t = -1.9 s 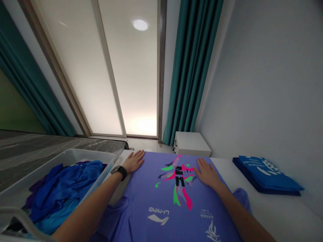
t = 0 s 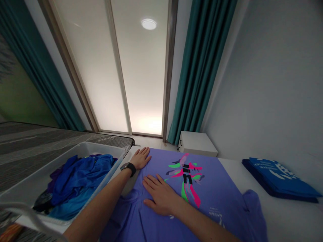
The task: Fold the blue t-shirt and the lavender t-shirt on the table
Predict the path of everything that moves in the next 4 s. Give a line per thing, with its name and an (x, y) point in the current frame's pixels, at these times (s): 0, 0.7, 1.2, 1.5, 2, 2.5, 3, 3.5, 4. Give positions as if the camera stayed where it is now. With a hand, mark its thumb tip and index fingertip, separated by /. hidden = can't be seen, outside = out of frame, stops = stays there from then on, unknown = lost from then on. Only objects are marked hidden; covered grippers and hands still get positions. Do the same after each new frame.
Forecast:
lavender t-shirt: (187, 200) (184, 198) (182, 197) (182, 195) (181, 193) (181, 193) (182, 192) (178, 190) (175, 186)
left hand: (150, 157)/(151, 149) (158, 162)/(157, 153) (156, 161)/(154, 151) (156, 158)/(153, 150) (162, 160)/(160, 151) (170, 171)/(167, 160) (176, 183)/(175, 169) (170, 180)/(172, 169) (208, 189)/(204, 186)
right hand: (143, 202)/(141, 182) (205, 168)/(205, 160) (209, 167)/(210, 159) (207, 165)/(208, 158) (204, 165)/(206, 158) (194, 178)/(196, 167) (193, 187)/(193, 173) (191, 186)/(190, 173) (217, 187)/(212, 176)

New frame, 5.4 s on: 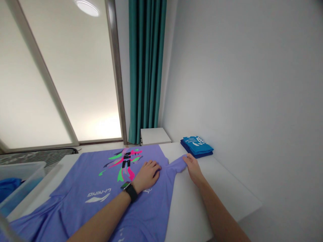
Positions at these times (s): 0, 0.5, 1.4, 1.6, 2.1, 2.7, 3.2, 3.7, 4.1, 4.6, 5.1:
left hand: (159, 172)/(161, 171) (159, 172)/(161, 171) (174, 202)/(169, 195) (168, 194)/(168, 196) (171, 202)/(168, 201) (171, 221)/(173, 224) (156, 235)/(164, 236) outside outside outside/(178, 216) outside/(168, 240)
right hand: (183, 156)/(185, 159) (180, 160)/(181, 165) (182, 160)/(180, 154) (182, 160)/(180, 153) (182, 160)/(180, 158) (187, 163)/(185, 159) (187, 163)/(185, 161) (172, 179)/(169, 169) (176, 179)/(175, 166) (176, 179)/(174, 166) (174, 185)/(169, 174)

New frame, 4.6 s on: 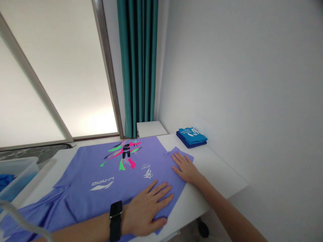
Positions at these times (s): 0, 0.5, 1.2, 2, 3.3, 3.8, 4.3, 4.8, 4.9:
left hand: (165, 224)/(176, 197) (157, 226)/(168, 217) (144, 197)/(153, 180) (162, 218)/(162, 215) (163, 216)/(161, 216) (158, 226)/(155, 228) (153, 239)/(169, 216) (151, 238)/(170, 218) outside/(172, 219)
right hand: (173, 168)/(172, 156) (172, 173)/(167, 163) (166, 175)/(164, 163) (174, 182)/(167, 176) (174, 182)/(168, 172) (174, 181)/(172, 166) (175, 179)/(172, 164) (174, 180)/(171, 166) (174, 181)/(170, 166)

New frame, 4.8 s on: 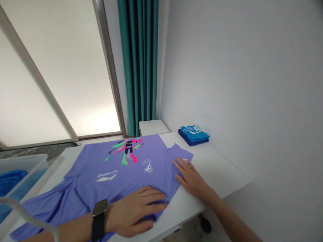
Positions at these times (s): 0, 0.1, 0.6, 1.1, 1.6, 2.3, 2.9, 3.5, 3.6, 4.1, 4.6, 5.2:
lavender t-shirt: (126, 170) (126, 170) (127, 168) (123, 162) (125, 164) (126, 163) stops
left hand: (154, 228)/(172, 210) (156, 232)/(175, 211) (162, 192)/(174, 180) (165, 146)/(169, 146) (170, 145)/(170, 148) (169, 146)/(169, 147) (169, 146)/(169, 147) (169, 145)/(169, 147) (169, 145)/(169, 147) (171, 145)/(174, 141) (173, 144)/(175, 142) (174, 144)/(174, 146)
right hand: (177, 176)/(173, 163) (176, 177)/(172, 163) (176, 171)/(174, 159) (183, 154)/(180, 148) (175, 143)/(176, 147) (181, 149)/(178, 144) (177, 142)/(176, 140) (178, 144)/(175, 144) (178, 144)/(175, 144) (178, 141)/(176, 138) (179, 142)/(177, 138) (178, 141)/(178, 143)

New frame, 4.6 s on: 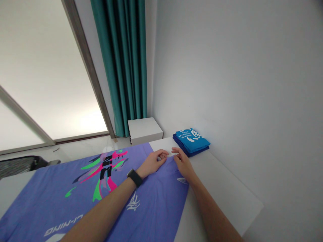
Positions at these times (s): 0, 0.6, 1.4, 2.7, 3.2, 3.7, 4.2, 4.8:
lavender t-shirt: (100, 198) (100, 198) (120, 199) (101, 195) (99, 194) (96, 190) (97, 191) (105, 206)
left hand: (167, 159)/(169, 156) (168, 160)/(168, 160) (162, 163)/(159, 167) (171, 153)/(166, 159) (172, 153)/(172, 152) (169, 157)/(171, 157) (170, 152)/(173, 153) (151, 156)/(155, 160)
right hand: (175, 156)/(172, 149) (173, 155)/(173, 156) (174, 154)/(174, 157) (183, 167)/(186, 173) (188, 168)/(185, 167) (190, 172)/(188, 171) (191, 166)/(189, 162) (161, 183)/(156, 169)

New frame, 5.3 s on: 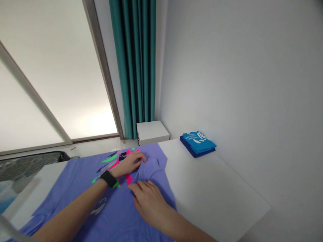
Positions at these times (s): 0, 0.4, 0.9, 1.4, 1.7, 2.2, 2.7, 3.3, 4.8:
lavender t-shirt: (119, 194) (121, 195) (122, 195) (122, 195) (119, 195) (116, 194) (113, 201) (114, 198) (116, 206)
left hand: (142, 161)/(145, 163) (142, 159)/(144, 159) (142, 161)/(142, 162) (140, 161)/(143, 158) (138, 158)/(140, 160) (139, 175)/(136, 178) (129, 183)/(130, 184) (125, 191)/(128, 194) (127, 193)/(126, 196)
right hand: (135, 199)/(126, 191) (163, 158)/(158, 158) (162, 161)/(162, 162) (165, 160)/(162, 159) (166, 161)/(162, 158) (166, 163)/(162, 161) (161, 177)/(156, 175) (169, 217)/(165, 207) (156, 191)/(152, 177)

